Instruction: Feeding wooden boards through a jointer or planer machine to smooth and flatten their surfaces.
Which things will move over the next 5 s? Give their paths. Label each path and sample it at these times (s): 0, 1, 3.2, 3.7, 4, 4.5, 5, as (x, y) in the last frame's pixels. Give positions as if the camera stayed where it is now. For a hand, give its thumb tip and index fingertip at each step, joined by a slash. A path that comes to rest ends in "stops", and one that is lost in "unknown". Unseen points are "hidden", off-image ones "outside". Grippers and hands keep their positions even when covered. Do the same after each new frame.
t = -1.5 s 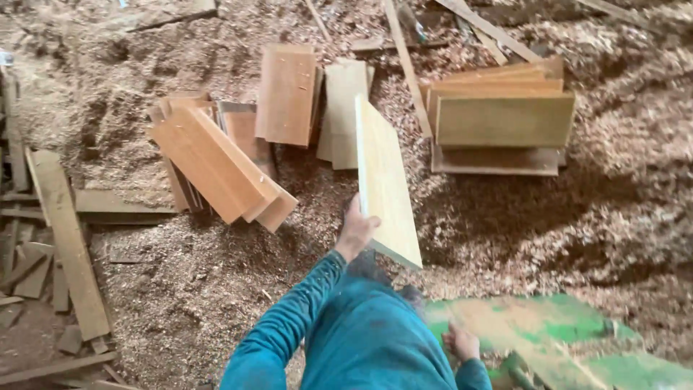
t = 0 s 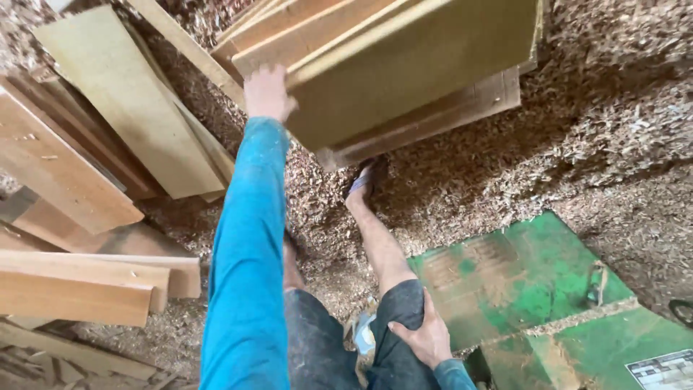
pale yellow wooden board: (412, 67) outside outside outside outside outside outside
left hand: (295, 107)/(286, 83) outside unknown
right hand: (391, 318)/(425, 285) outside outside outside outside outside outside

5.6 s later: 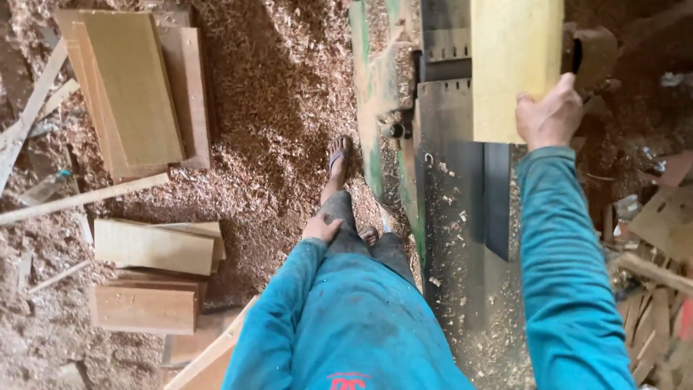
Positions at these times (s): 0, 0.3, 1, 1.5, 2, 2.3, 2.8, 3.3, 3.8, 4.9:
pale yellow wooden board: (516, 54) (530, 3) (378, 39) (260, 192) (152, 255) stops
yellow wooden board: (134, 89) (134, 89) (134, 89) (134, 89) (134, 89) (134, 89) (134, 89) (131, 87) (255, 163) (502, 233)
left hand: (343, 220)/(327, 212) (331, 209)/(323, 205) (334, 176)/(316, 138) (223, 278)/(213, 268) (237, 313)/(236, 314) (242, 277)/(244, 273) (195, 171)/(194, 175) (152, 141)/(163, 146) (215, 279)/(222, 271) (546, 331)/(491, 255)
right hand: (528, 92)/(555, 87) (538, 29)/(567, 19) (437, 125)/(433, 126) (287, 221)/(290, 228) (170, 265)/(172, 254) (266, 234)/(281, 214) (248, 198)/(272, 171) (240, 164)/(259, 155) (281, 187)/(270, 187) (522, 306)/(541, 294)

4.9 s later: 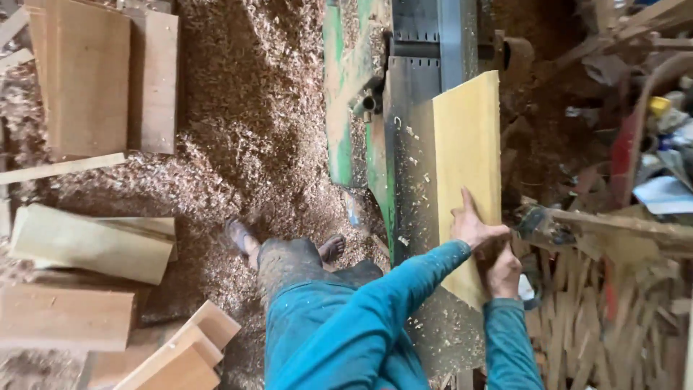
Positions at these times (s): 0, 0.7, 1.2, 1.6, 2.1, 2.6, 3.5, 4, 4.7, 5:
yellow wooden board: (468, 179) (455, 99) (457, 79) (458, 24) outside (281, 92) (90, 266) stops
orange-brown wooden board: (92, 78) (92, 78) (92, 78) (92, 78) (92, 78) (92, 78) (92, 78) (92, 78) (92, 84) (132, 80)
left hand: (513, 229)/(462, 182) (519, 119)/(465, 87) (504, 16)/(476, 34) outside (324, 52)/(320, 48) (280, 112)/(253, 105) (169, 269)/(170, 270) (171, 167)/(174, 174) (98, 151)/(77, 155) (139, 148)/(135, 136)
right hand: (488, 248)/(503, 237) (468, 154)/(482, 146) (476, 62)/(497, 48) unknown

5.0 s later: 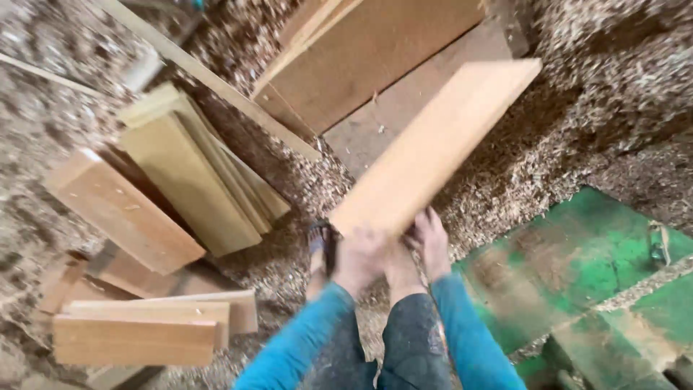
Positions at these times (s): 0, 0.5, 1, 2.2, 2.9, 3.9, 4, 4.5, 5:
orange-brown wooden board: (433, 152) outside outside outside outside (605, 384) (533, 357) (234, 245) (193, 189)
left hand: (376, 238)/(383, 219) (279, 325)/(273, 303) outside outside (426, 372)/(399, 344) outside outside outside (342, 336)/(319, 308)
right hand: (416, 208)/(426, 202) outside outside outside outside outside outside outside (388, 312)/(391, 325)

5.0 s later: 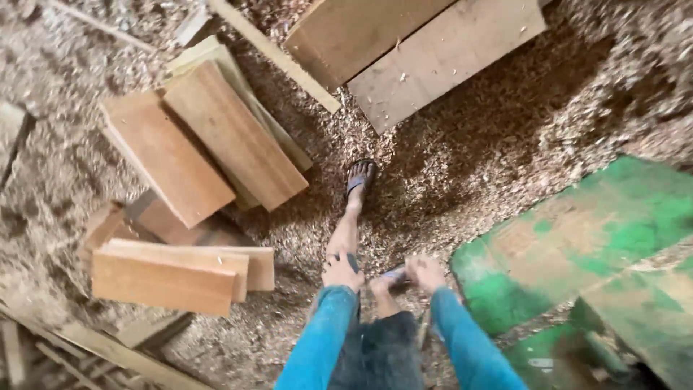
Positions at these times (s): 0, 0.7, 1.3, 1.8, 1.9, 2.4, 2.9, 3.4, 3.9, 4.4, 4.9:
pale pinkish-tan wooden board: (446, 56) (446, 56) (469, 78) (423, 350) (427, 370) outside outside outside outside outside outside
left hand: (361, 274)/(341, 247) (338, 240)/(328, 218) (343, 225)/(330, 203) (413, 309)/(413, 303) (404, 328)/(406, 325) outside outside outside outside (406, 309)/(383, 283) outside
right hand: (408, 258)/(410, 272) (396, 125)/(403, 133) (435, 150)/(443, 150) outside outside outside outside outside outside outside outside

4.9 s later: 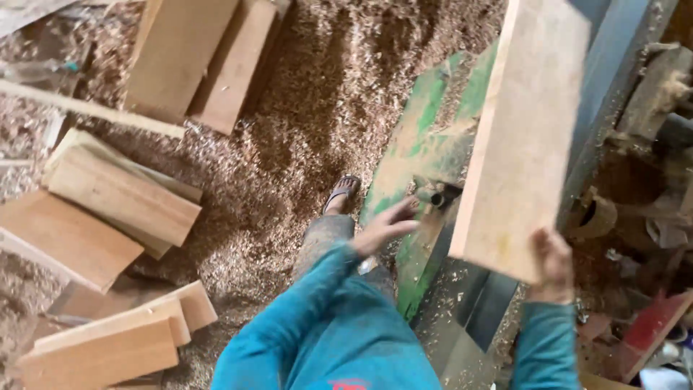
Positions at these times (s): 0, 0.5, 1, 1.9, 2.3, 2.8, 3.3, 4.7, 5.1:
pale pinkish-tan wooden board: (523, 135) (400, 214) (379, 232) (263, 227) (120, 204) stops
reddish-tan wooden board: (235, 65) (235, 65) (235, 65) (235, 65) (235, 65) (235, 65) (227, 85) (501, 355) (514, 332)
left hand: (414, 227)/(408, 197) (393, 322)/(377, 276) (329, 351)/(312, 286) (214, 369)/(183, 326) (230, 313)/(224, 311) (238, 172)/(240, 177) (229, 124)/(228, 138) outside/(491, 342) (520, 372)/(493, 300)
right hand: (546, 233)/(539, 229) (413, 305)/(398, 308) (378, 343)/(378, 332) (262, 333)/(265, 305) (314, 266)/(320, 257) unknown

